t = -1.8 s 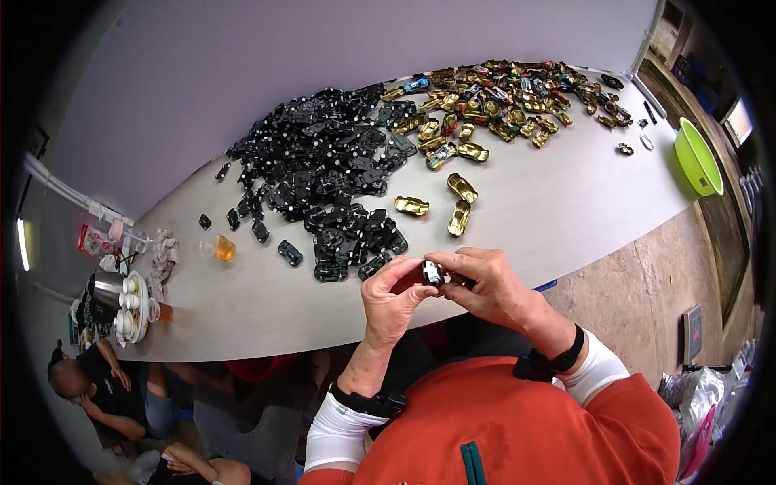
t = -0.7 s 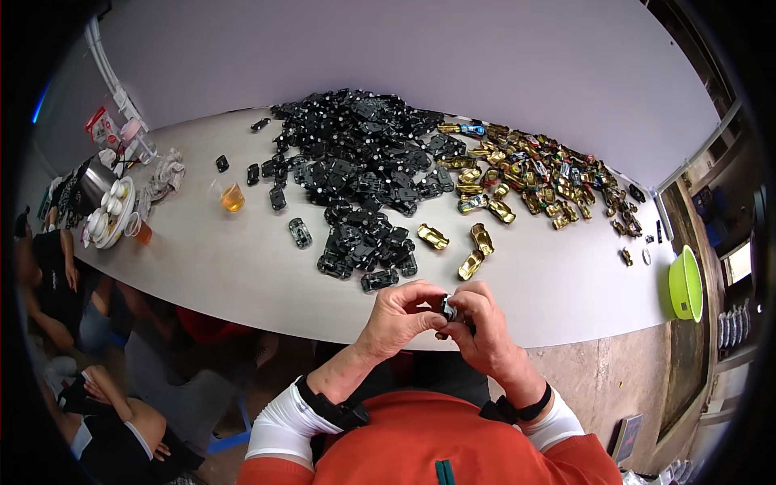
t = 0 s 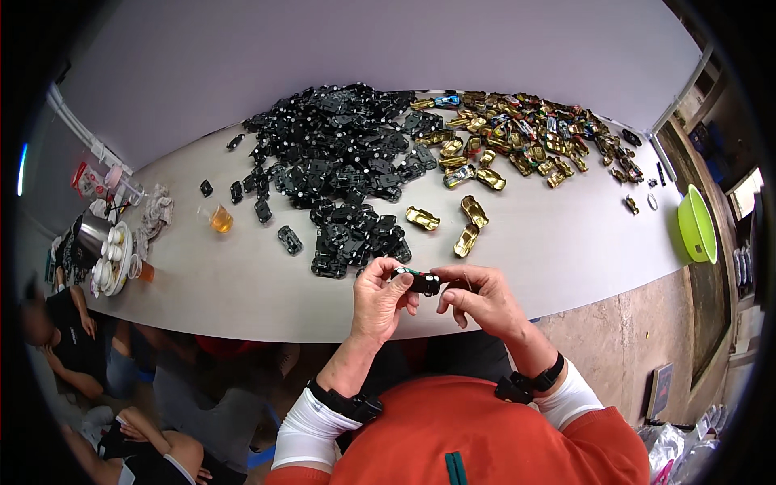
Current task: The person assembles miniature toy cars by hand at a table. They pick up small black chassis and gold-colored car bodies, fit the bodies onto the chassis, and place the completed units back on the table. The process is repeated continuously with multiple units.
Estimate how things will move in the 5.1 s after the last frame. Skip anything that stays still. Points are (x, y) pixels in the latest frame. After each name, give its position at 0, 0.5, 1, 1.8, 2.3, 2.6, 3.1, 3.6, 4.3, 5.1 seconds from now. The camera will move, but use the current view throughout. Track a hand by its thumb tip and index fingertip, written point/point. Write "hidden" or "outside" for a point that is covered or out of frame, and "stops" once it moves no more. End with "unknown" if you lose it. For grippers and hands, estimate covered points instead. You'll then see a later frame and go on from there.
black toy car chassis: (416, 283) (417, 275) (403, 277) (406, 284) (418, 296) (417, 294) (417, 305) hidden hidden hidden
black toy car chassis: (375, 271) (375, 271) (375, 271) (375, 271) (375, 271) (375, 271) (375, 271) (375, 271) (371, 270) (400, 287)
left hand: (410, 276)/(405, 269) (416, 270)/(402, 266) (398, 268)/(394, 268) (414, 281)/(413, 271) (426, 302)/(430, 294) (425, 299)/(428, 289) (426, 316)/(431, 307) (410, 364)/(405, 343) (366, 284)/(359, 261) (391, 284)/(391, 268)
right hand: (447, 292)/(435, 279) (437, 278)/(434, 276) (446, 283)/(433, 286) (450, 277)/(446, 283) (436, 284)/(436, 281) (443, 290)/(435, 292) (439, 298)/(437, 304) (471, 260)/(474, 257) (386, 278)/(383, 265) (442, 221)/(443, 218)

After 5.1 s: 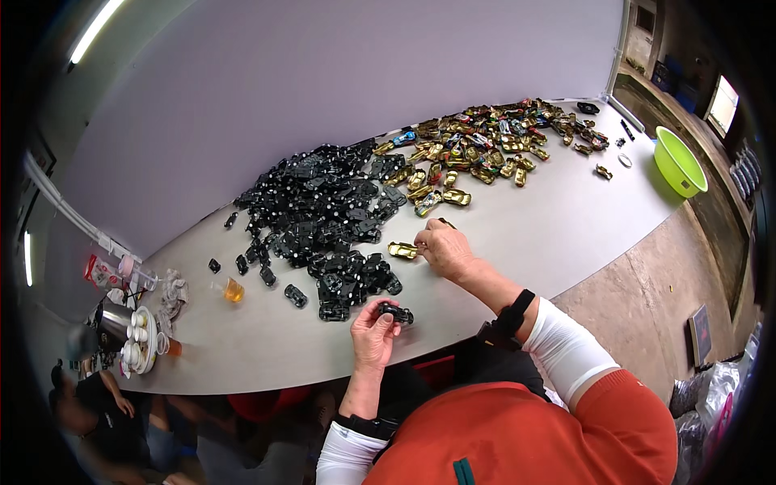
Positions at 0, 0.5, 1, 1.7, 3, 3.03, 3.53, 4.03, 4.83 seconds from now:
black toy car chassis: (394, 314) (393, 317) (403, 317) (414, 312) (395, 305) (396, 306) (399, 305) (408, 305) (412, 314)
gold and red toy car body: (404, 251) (402, 255) (426, 275) (418, 285) (420, 299) (420, 300) (424, 299) (419, 298) (418, 315)
left hand: (388, 314)/(385, 301) (393, 316)/(388, 300) (398, 302)/(399, 292) (406, 298)/(405, 284) (386, 307)/(384, 287) (387, 307)/(385, 287) (390, 306)/(387, 286) (414, 317)/(400, 287) (422, 322)/(413, 297)
right hand: (422, 248)/(422, 245) (414, 259)/(414, 246) (436, 258)/(435, 255) (422, 282)/(414, 281) (421, 308)/(416, 297) (421, 308)/(416, 298) (426, 309)/(421, 297) (424, 311)/(418, 284) (428, 329)/(407, 301)

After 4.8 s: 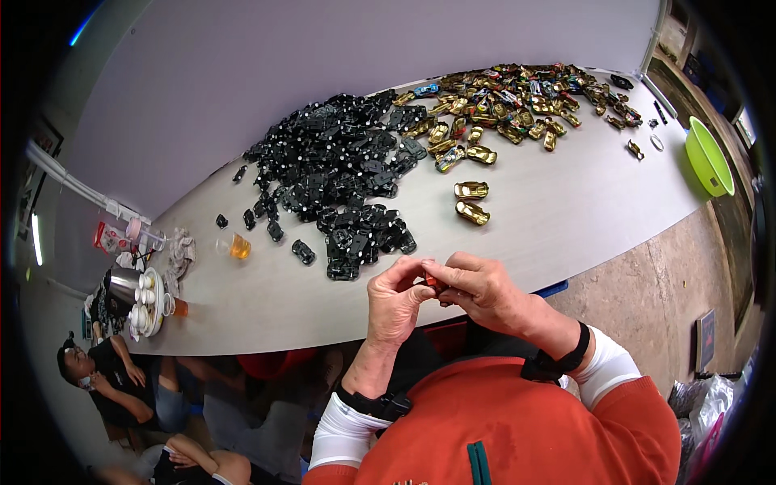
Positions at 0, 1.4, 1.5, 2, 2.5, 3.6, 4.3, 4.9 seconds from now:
black toy car chassis: (427, 280) (410, 263) (402, 265) (412, 270) (424, 283) (429, 286) (449, 344) hidden
left hand: (437, 288)/(429, 260) (409, 255)/(405, 258) (401, 255)/(398, 258) (411, 260)/(404, 267) (432, 276)/(432, 270) (441, 289)/(444, 283) (452, 339)/(454, 342) (427, 312)/(431, 303)
right hand: (443, 297)/(423, 265) (441, 264)/(443, 269) (446, 263)/(441, 267) (437, 276)/(430, 280) (453, 258)/(448, 261) (447, 282)/(445, 285) (486, 241)/(480, 246) (419, 250)/(434, 233)

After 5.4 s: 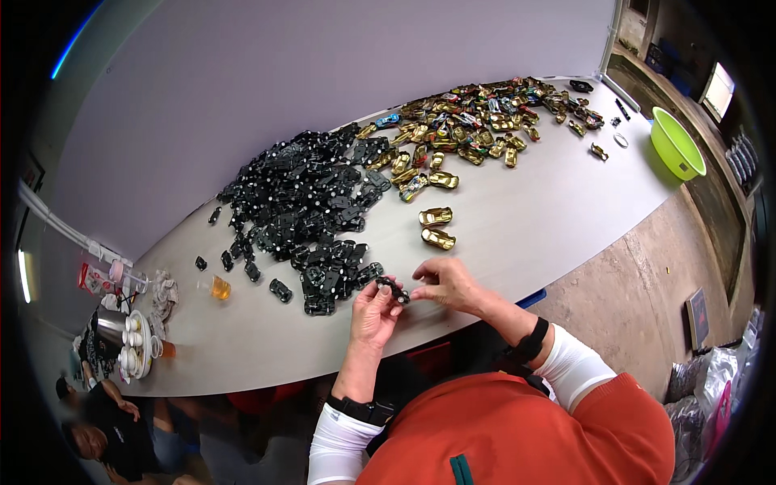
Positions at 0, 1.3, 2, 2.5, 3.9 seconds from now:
black toy car chassis: (393, 290) (384, 301) (380, 308) (385, 309) (398, 318)
gold, yellow and green toy car body: hidden (388, 274) (412, 292) (408, 303) (404, 315)
left hand: (387, 286)/(390, 278) (397, 309)/(388, 290) (372, 313)/(377, 288) (382, 315)/(383, 289) (409, 328)/(410, 310)
right hand: (419, 283)/(426, 268) (426, 269)/(427, 283) (412, 291)/(418, 283) (406, 310)/(417, 293) (415, 330)/(415, 315)

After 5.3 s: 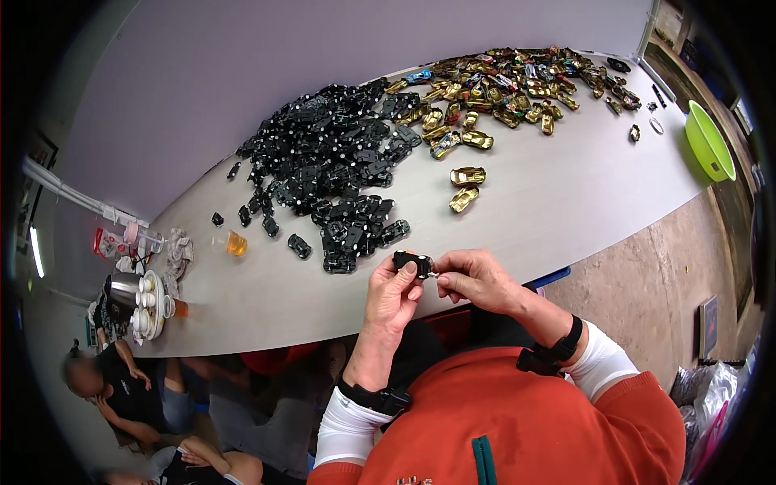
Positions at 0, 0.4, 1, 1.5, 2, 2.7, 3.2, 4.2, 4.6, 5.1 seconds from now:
black toy car chassis: (412, 263) (416, 266) (412, 271) (413, 270) (418, 265) (419, 268) (418, 252) (429, 276) stops
small black-handled tool: (441, 275) (454, 269) (449, 269) (445, 269) (456, 260) (456, 259) (456, 259) hidden hidden hidden
left hand: (408, 260)/(412, 252) (415, 264)/(408, 256) (413, 269)/(413, 259) (416, 268)/(414, 260) (426, 264)/(421, 257) (426, 266)/(419, 259) (422, 253)/(420, 242) (435, 280)/(438, 272) (438, 281)/(440, 272) (439, 286)/(441, 283)
right hand: (441, 277)/(431, 277) (434, 274)/(437, 264) (443, 272)/(438, 278) (439, 276)/(435, 276) (441, 266)/(444, 268) stops

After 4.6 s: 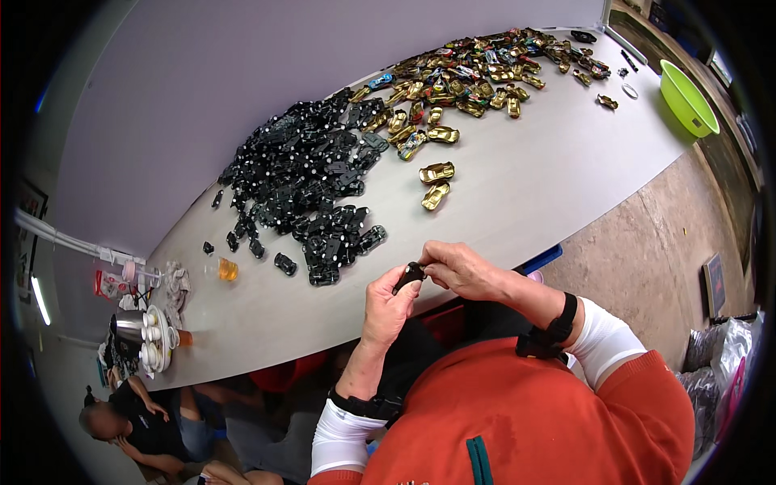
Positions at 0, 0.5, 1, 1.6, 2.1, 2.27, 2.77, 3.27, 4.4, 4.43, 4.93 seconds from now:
black toy car chassis: (370, 239) (370, 239) (370, 239) (388, 264) (394, 274) (394, 274) (401, 264) (383, 258) (394, 260) stops
gold, red and green toy car body: (435, 196) (435, 196) (435, 196) (435, 196) (433, 201) (434, 200) (406, 244) (420, 237) (415, 250) (415, 250) (405, 260)
small black-handled tool: hidden hidden hidden hidden hidden hidden hidden (444, 231) (441, 248) (442, 248) (429, 264)
left hand: (419, 281)/(420, 272) (421, 286)/(423, 283) (445, 317)/(442, 310) (380, 266)/(381, 252) (386, 273)/(388, 257) (385, 275)/(388, 258) (394, 266)/(398, 250) (371, 261)/(376, 240) (388, 263)/(388, 241) (388, 263)/(389, 242) (405, 271)/(395, 249)
right hand: (427, 269)/(425, 267) (426, 270)/(428, 270) (392, 248)/(389, 231) (401, 273)/(404, 256) (444, 193)/(440, 192) (442, 203)/(438, 204) (418, 247)/(415, 237) (424, 251)/(425, 238) (420, 262)/(412, 240) (421, 262)/(413, 240) (417, 274)/(397, 240)

